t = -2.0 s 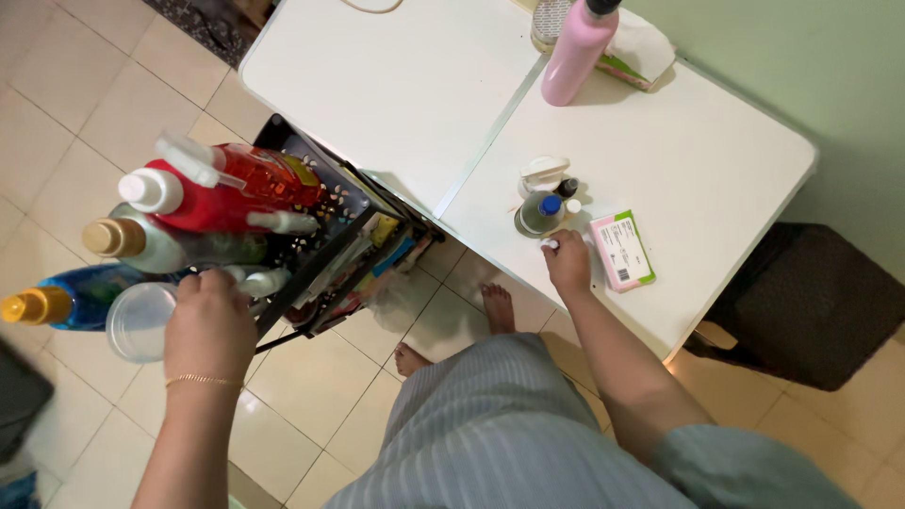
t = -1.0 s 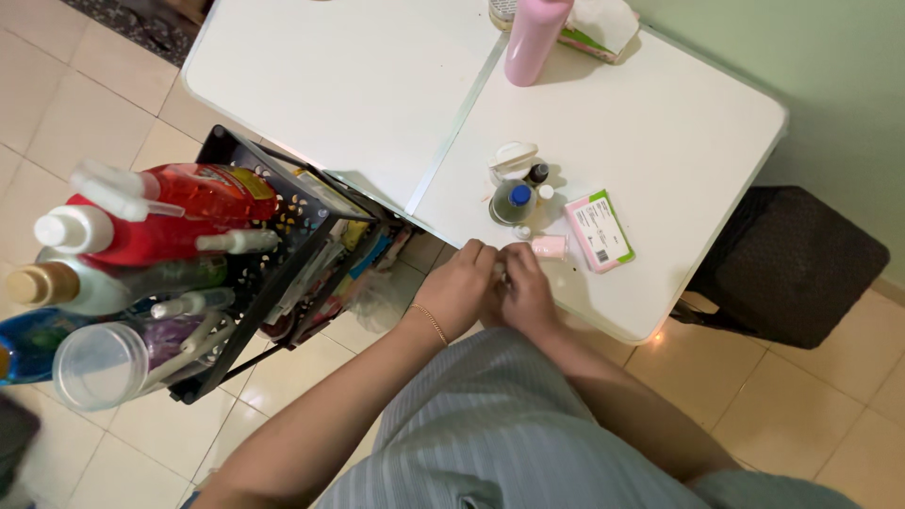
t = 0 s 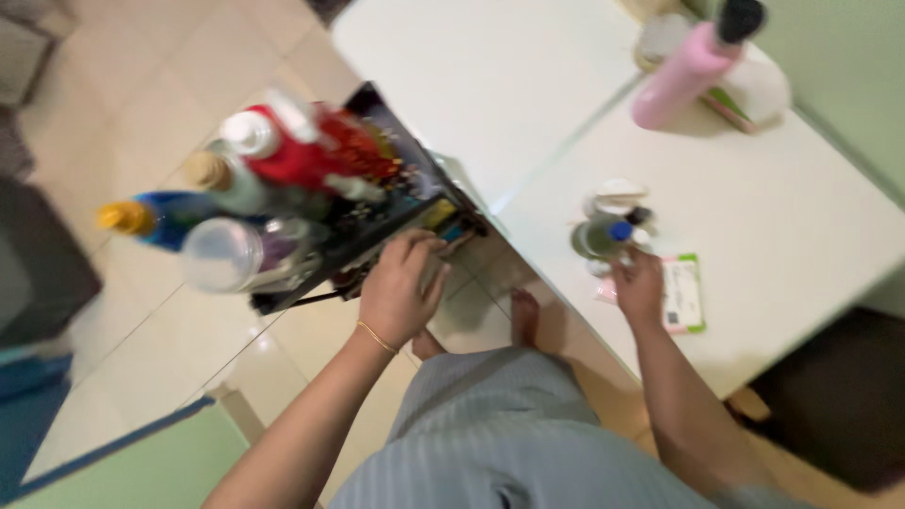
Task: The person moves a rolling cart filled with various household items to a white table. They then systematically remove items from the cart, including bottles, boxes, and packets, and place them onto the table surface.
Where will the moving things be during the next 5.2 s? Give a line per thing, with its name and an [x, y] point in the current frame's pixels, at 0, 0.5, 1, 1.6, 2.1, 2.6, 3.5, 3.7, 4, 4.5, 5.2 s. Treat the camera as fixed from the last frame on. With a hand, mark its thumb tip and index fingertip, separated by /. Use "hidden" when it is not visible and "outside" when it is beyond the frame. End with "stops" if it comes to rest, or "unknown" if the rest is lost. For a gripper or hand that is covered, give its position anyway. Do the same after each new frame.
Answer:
slim clear spray bottle: [353, 188] [353, 188] [366, 196] [483, 279] [639, 284] [626, 272] hidden hidden hidden [649, 286] hidden
small clear bottle with white cap: [303, 227] [303, 227] [303, 227] [303, 227] [303, 227] [303, 227] [309, 244] [315, 249] [418, 254] [562, 291] [593, 275]
left hand: [443, 269]/[437, 247] [337, 215]/[319, 199] [350, 196]/[337, 184] [474, 287]/[473, 263] [369, 247]/[358, 223] [293, 241]/[287, 226] [279, 245]/[285, 240] [292, 253]/[297, 240] [396, 290]/[400, 267] [525, 323]/[549, 296] [472, 314]/[476, 278]
right hand: [616, 262]/[629, 248] [612, 232]/[626, 219] [498, 253]/[511, 231] [488, 288]/[485, 260] [632, 286]/[641, 278] [625, 277]/[635, 266] [625, 261]/[650, 244] [586, 254]/[602, 235] [471, 299]/[472, 260] [555, 296]/[560, 280] [588, 284]/[598, 269]

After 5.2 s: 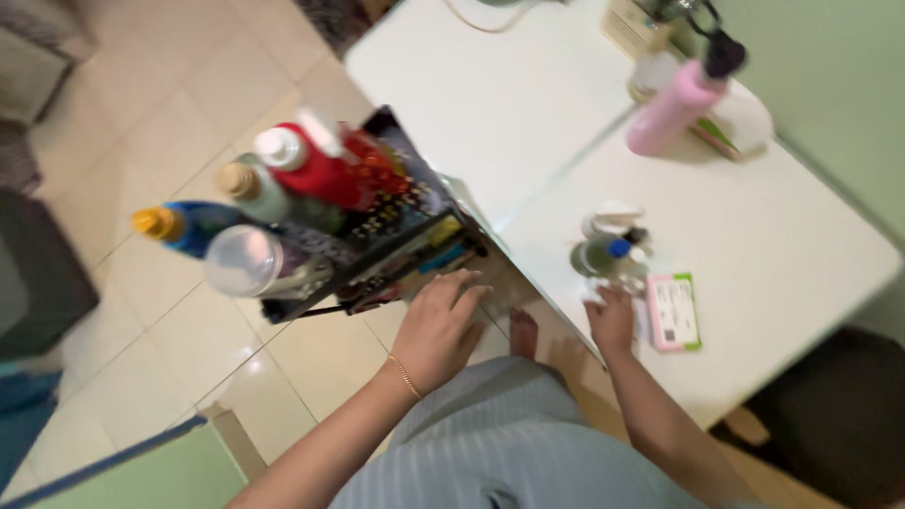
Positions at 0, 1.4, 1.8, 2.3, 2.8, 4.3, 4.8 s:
red trigger spray bottle: [365, 158] [335, 128] [416, 85] [552, 171] [547, 158] [521, 157] [521, 157]
red bottle with white cap: [314, 167] [314, 167] [314, 167] [314, 167] [314, 167] [291, 32] [483, 116]
left hand: [479, 327]/[485, 290] [220, 371]/[198, 342] [260, 327]/[241, 296] [319, 273]/[302, 241] [320, 260]/[301, 231] [247, 213]/[187, 175] [269, 181]/[224, 166]
right hand: [587, 303]/[596, 288] [338, 42]/[346, 21] outside [568, 136]/[577, 122] [560, 133]/[573, 116] outside [484, 104]/[494, 70]

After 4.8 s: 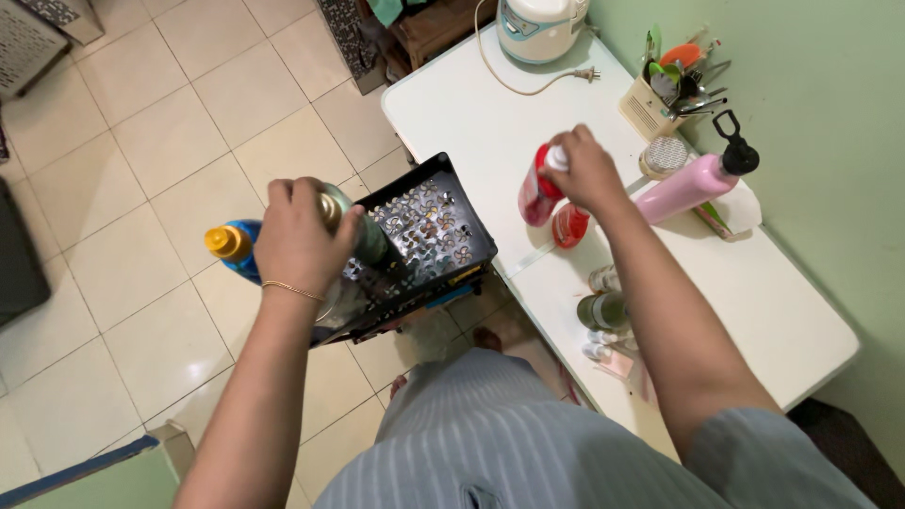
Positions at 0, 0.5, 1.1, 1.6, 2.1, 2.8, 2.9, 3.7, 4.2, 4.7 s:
red bottle with white cap: [542, 184] [550, 210] [562, 217] stops
silver-green bottle with gold cap: [351, 226] [346, 216] [356, 217] [413, 220] [531, 171] [515, 219] [515, 219] [526, 212] [534, 214] [534, 214]
clear lidded container with purple contents: [339, 300] [339, 300] [339, 300] [339, 300] [339, 300] [339, 300] [339, 300] [339, 300] [339, 300] [362, 269]
left hand: [359, 211]/[321, 191] [356, 196]/[298, 195] [360, 191]/[321, 193] [441, 208]/[388, 180] [478, 235]/[422, 184] [401, 270]/[358, 243] [397, 271]/[354, 244] [312, 262]/[276, 247] [248, 315]/[224, 305] [237, 321]/[208, 308]
right hand: [541, 173]/[555, 146] [550, 207]/[556, 185] [504, 175]/[515, 136] [393, 281]/[405, 153] [502, 214]/[531, 122] [507, 239]/[515, 187] [507, 238]/[514, 188] [526, 211]/[531, 182] [357, 292]/[348, 224] [360, 304]/[357, 224]

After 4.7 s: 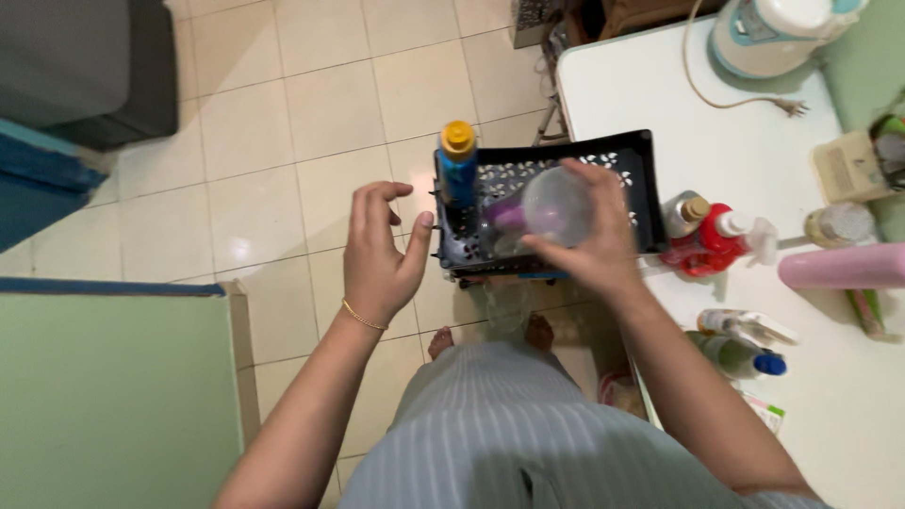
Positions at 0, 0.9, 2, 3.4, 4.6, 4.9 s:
black rolling cart: [544, 205] [544, 205] [544, 205] [544, 205] [524, 211] [516, 184]
clear lidded container with purple contents: [549, 209] [868, 268] [772, 298] stops
blue bottle with yellow cap: [457, 163] [462, 178] [465, 180] [689, 307] [705, 282] [705, 282]
left hand: [430, 213]/[406, 191] [470, 168]/[444, 145] [482, 169]/[447, 146] [660, 333]/[665, 272] [416, 206]/[406, 194] [411, 189]/[405, 175]
right hand: [529, 242]/[573, 163] [816, 269]/outside [759, 288]/[840, 260] [670, 313]/[733, 295] [652, 234]/[636, 226] [644, 194]/[624, 188]

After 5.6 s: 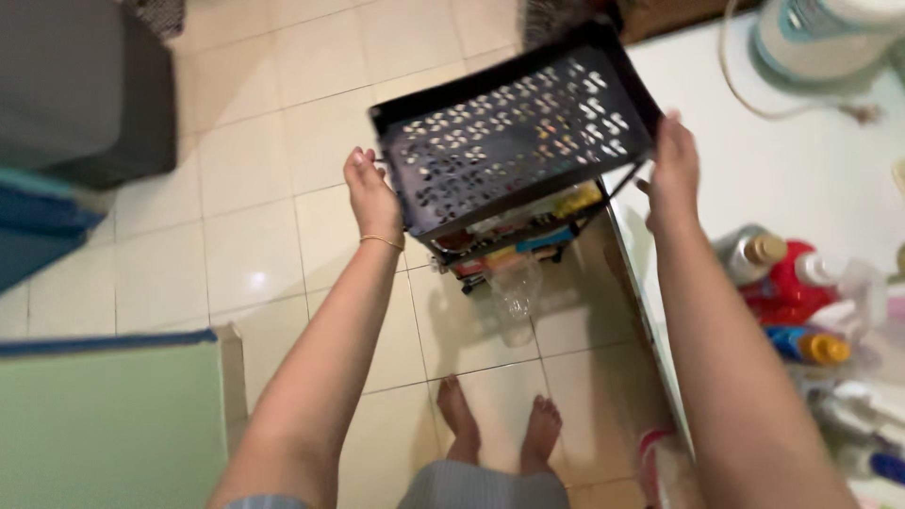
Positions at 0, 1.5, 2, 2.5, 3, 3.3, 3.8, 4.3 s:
black rolling cart: [512, 139] [492, 141] stops
yellow and white battery pack: hidden [324, 180] [296, 265] [310, 270] [318, 248] [317, 239] [326, 271] [327, 273]
red Eveready battery pack: hidden hidden hidden hidden hidden [346, 199] [337, 250] [339, 250]
red and white toothbrush pack: hidden hidden [431, 210] [431, 210] [431, 210] [431, 210] [431, 210] [433, 232]
left hand: [361, 161]/[362, 154] [246, 260]/[254, 241] [286, 258]/[293, 263] [299, 262]/[308, 267] [304, 241]/[311, 245] [306, 233]/[310, 232] [315, 259]/[322, 264] [314, 261]/[322, 266]
right hand: [675, 123]/[659, 128] [311, 206]/[321, 201] [338, 249]/[351, 246] [399, 178]/[403, 163] [392, 182]/[396, 175] [351, 186]/[351, 177] [385, 246]/[399, 248] [433, 256]/[446, 253]

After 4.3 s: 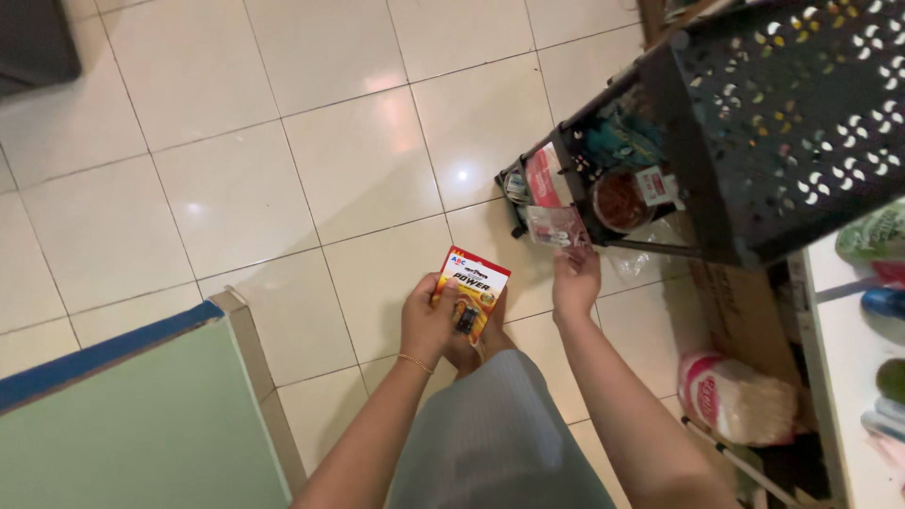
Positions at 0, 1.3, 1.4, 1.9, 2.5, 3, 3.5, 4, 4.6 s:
yellow and white battery pack: [470, 296] [836, 482] outside outside outside outside hidden hidden hidden
red Eveready battery pack: [482, 264] [890, 480] outside outside outside outside hidden hidden hidden
red and white toothbrush pack: [573, 226] [873, 487] outside outside outside outside hidden hidden hidden
teal toothpaste box: hidden [836, 197] [836, 197] [836, 197] [836, 197] [836, 197] [836, 197] [836, 197] [785, 220]
silver and red toothpaste box: hidden hidden [712, 206] [712, 206] [712, 206] [712, 206] [712, 206] [712, 206] [671, 223]
left hand: [454, 281]/[455, 283] [757, 433]/[741, 420] [835, 478]/[824, 456] outside outside outside [769, 391]/[769, 369] [690, 291]/[661, 263] [695, 266]/[676, 245]
right hand: [561, 252]/[574, 248] [760, 466]/[784, 436] [816, 497]/[843, 476] outside outside outside unknown

